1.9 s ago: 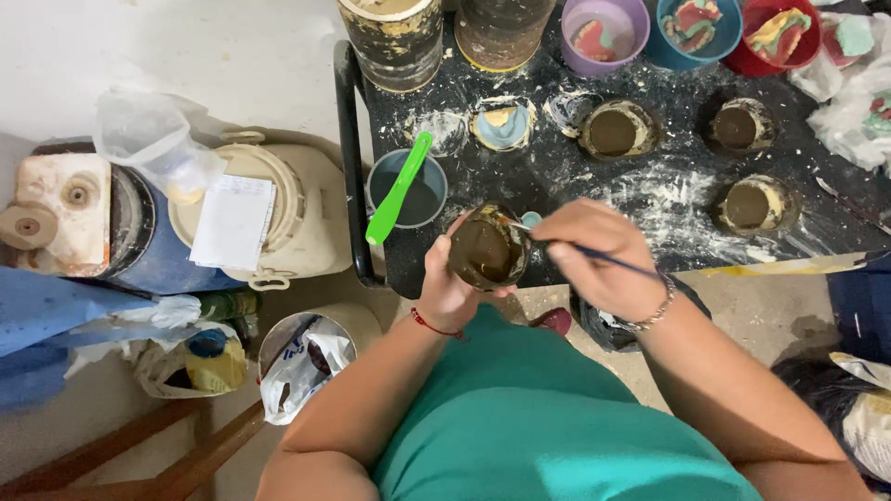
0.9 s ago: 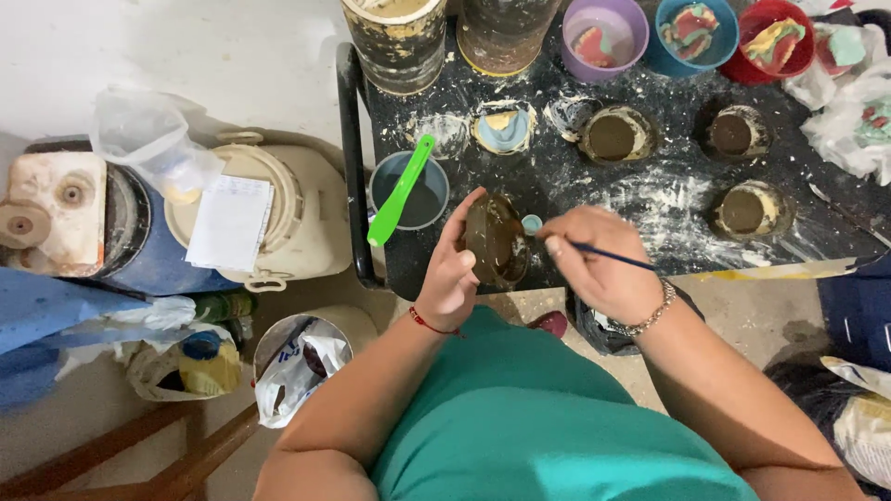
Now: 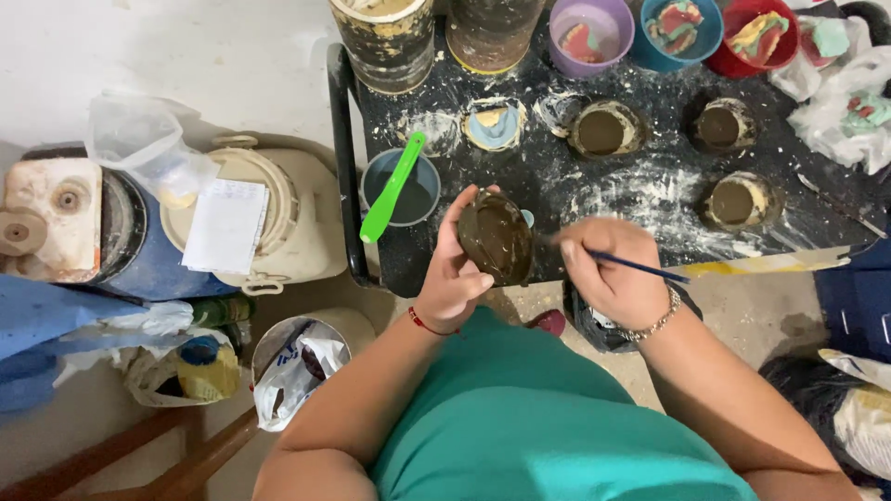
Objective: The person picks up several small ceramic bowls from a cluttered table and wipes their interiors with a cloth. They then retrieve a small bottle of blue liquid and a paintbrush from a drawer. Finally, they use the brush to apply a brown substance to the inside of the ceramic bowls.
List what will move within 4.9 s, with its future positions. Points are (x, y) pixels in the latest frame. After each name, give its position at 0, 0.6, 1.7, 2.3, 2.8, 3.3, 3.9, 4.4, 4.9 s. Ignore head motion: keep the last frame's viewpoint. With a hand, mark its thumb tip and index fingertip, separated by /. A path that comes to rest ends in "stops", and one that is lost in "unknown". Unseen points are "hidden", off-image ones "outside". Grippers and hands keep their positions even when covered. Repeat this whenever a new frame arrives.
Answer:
blue-handled paintbrush: (607, 257) (599, 242) (755, 203) (583, 226) (564, 245) (616, 234) (570, 288) (568, 309) (577, 247)
dark brown bowl-shaped mold: (496, 238) (559, 250) (640, 191) stops
brown bowl-shaped mold with yellow plaster: (741, 202) (741, 202) (704, 212) (467, 248) (476, 245) (487, 255) (498, 268) (501, 263) (483, 259)
left hand: (496, 280)/(477, 189) (571, 303)/(518, 203) (634, 283)/(618, 227) (426, 242)/(473, 209) (438, 215)/(495, 231) (446, 236)/(490, 225) (472, 241)/(508, 242) (470, 233)/(511, 239) (445, 240)/(478, 239)
right hand: (570, 241)/(558, 248) (562, 296)/(587, 231) (691, 259)/(723, 193) (566, 225)/(557, 213) (544, 235)/(538, 229) (581, 229)/(564, 222) (536, 272)/(523, 270) (543, 295)/(531, 301) (555, 237)/(548, 227)

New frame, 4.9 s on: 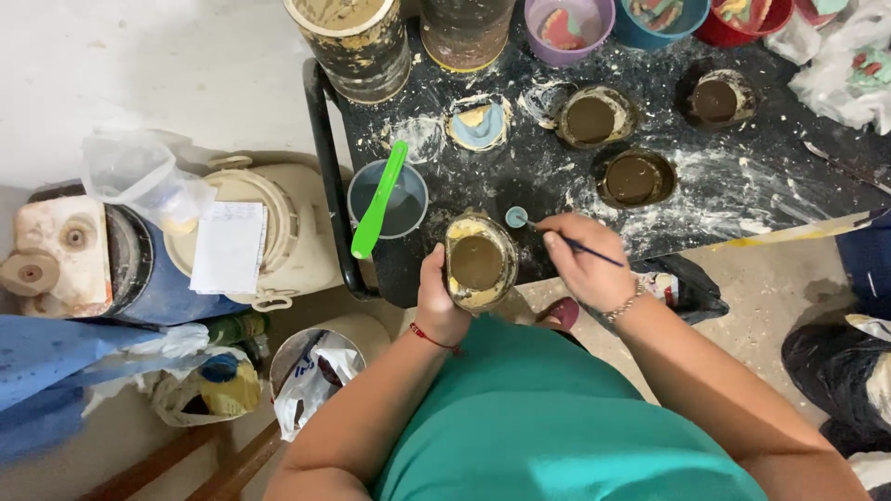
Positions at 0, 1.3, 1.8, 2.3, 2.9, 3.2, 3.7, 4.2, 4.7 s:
blue-handled paintbrush: (572, 242) (567, 276) (557, 306) (582, 291) (560, 237) (582, 276) (558, 290) (561, 283) (589, 246)
brown bowl-shaped mold with yellow plaster: (479, 262) (496, 266) (497, 263) (495, 261) (476, 254) (481, 255) (493, 261) (496, 263) (502, 257)
left hand: (439, 245)/(472, 241) (463, 246)/(501, 245) (467, 246)/(506, 240) (459, 241)/(501, 239) (443, 233)/(477, 244) (450, 231)/(480, 235) (480, 237)/(507, 230) (507, 261)/(509, 224) (477, 228)/(506, 228)
right hand: (548, 234)/(541, 224) (538, 266)/(535, 277) (533, 295)/(527, 308) (548, 281)/(539, 284) (544, 231)/(539, 225) (552, 266)/(540, 269) (522, 298)/(511, 302) (526, 290)/(513, 292) (556, 249)/(546, 255)

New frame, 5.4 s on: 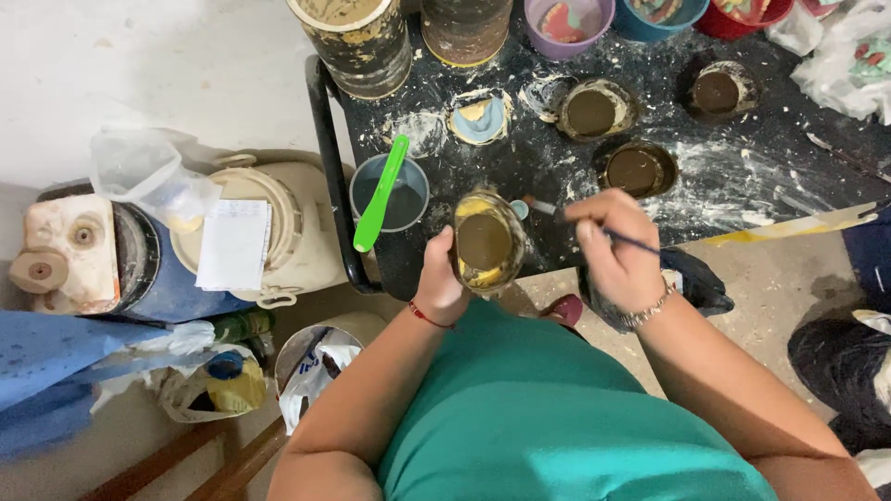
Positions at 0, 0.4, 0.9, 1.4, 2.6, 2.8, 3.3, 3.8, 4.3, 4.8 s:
blue-handled paintbrush: (599, 227) (561, 232) (573, 264) (573, 253) (517, 249) (592, 207) (567, 215) (566, 234) (567, 239) (572, 255)
brown bowl-shaped mold with yellow plaster: (487, 242) (472, 229) (480, 227) (484, 229) (484, 276) (460, 241) (473, 238) (491, 245) (491, 240) (492, 234)
left hand: (453, 227)/(486, 226) (470, 253)/(459, 200) (497, 267)/(455, 190) (503, 268)/(459, 187) (453, 284)/(495, 240) (435, 261)/(461, 229) (449, 256)/(465, 233) (476, 252)/(488, 225) (484, 259)/(482, 208) (490, 264)/(471, 197)
right hand: (575, 229)/(559, 227) (544, 225)/(539, 219) (535, 251)/(530, 256) (535, 244)/(535, 252) (517, 289)/(487, 244) (555, 203)/(544, 182) (545, 213)/(539, 207) (530, 228)/(527, 235) (540, 236)/(534, 253) (540, 248)/(535, 258)

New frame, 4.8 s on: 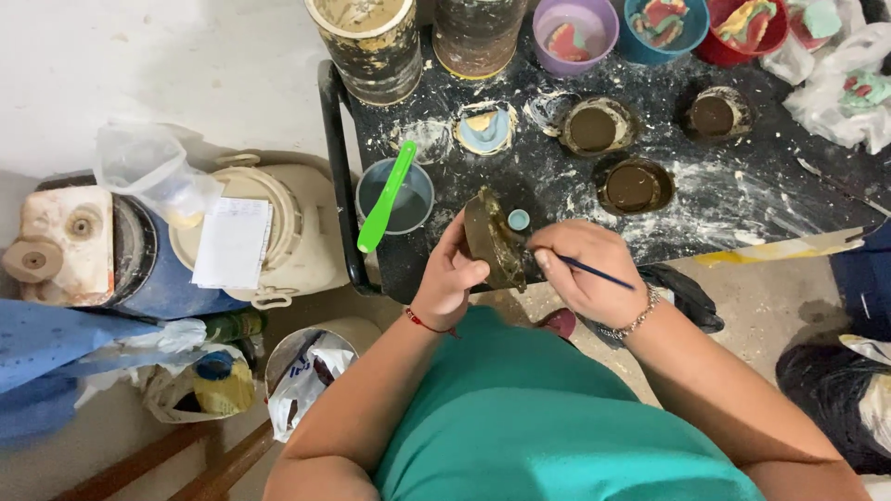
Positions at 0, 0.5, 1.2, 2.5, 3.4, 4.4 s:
blue-handled paintbrush: (574, 262) (578, 263) (551, 248) (560, 250) (589, 248) (596, 282)
brown bowl-shaped mold with yellow plaster: (494, 241) (493, 240) (503, 264) (492, 249) (492, 249) (503, 254)
left hand: (492, 269)/(475, 203) (502, 285)/(472, 194) (462, 281)/(492, 202) (462, 238)/(487, 208) (466, 247)/(481, 214) (504, 285)/(494, 204)
right hand: (543, 253)/(537, 264) (551, 248)/(548, 263) (514, 308)/(528, 256) (533, 238)/(519, 240) (553, 236)/(547, 247) (562, 269)/(555, 283)

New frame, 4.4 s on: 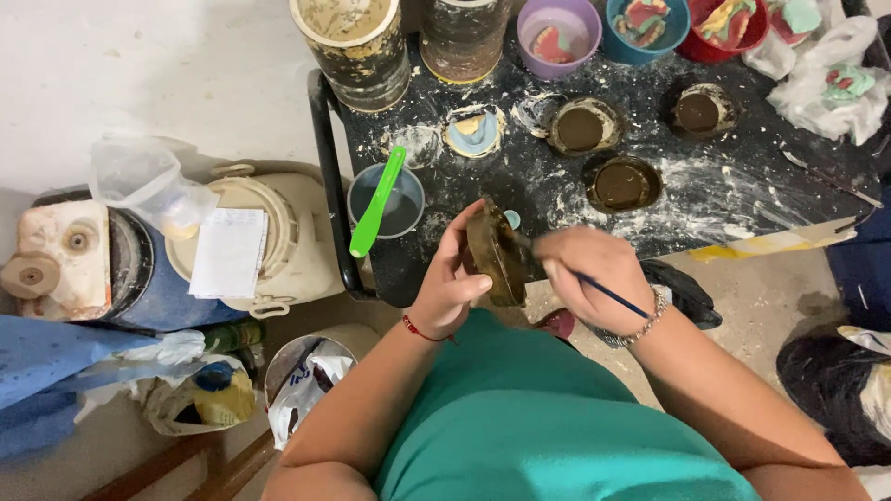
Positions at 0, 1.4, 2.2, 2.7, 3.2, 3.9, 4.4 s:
blue-handled paintbrush: (585, 278) (729, 150) (587, 212) (570, 237) (550, 239) (567, 252) (545, 278)
brown bowl-shaped mold with yellow plaster: (496, 255) hidden (734, 184) stops
brown bowl-shaped mold with white plaster: (585, 127) (585, 127) (541, 229) (458, 269) (463, 266) (476, 268) (484, 274)
left hand: (495, 284)/(483, 205) (631, 288)/(613, 248) (570, 267)/(532, 198) (408, 263)/(468, 231) (413, 242)/(484, 231) (446, 239)/(488, 233) (454, 246)/(493, 244)
right hand: (551, 267)/(545, 281) (687, 198)/(704, 148) (543, 273)/(553, 200) (554, 230)/(545, 221) (532, 230)/(524, 224) (527, 244)/(513, 244) (505, 269)/(498, 270)

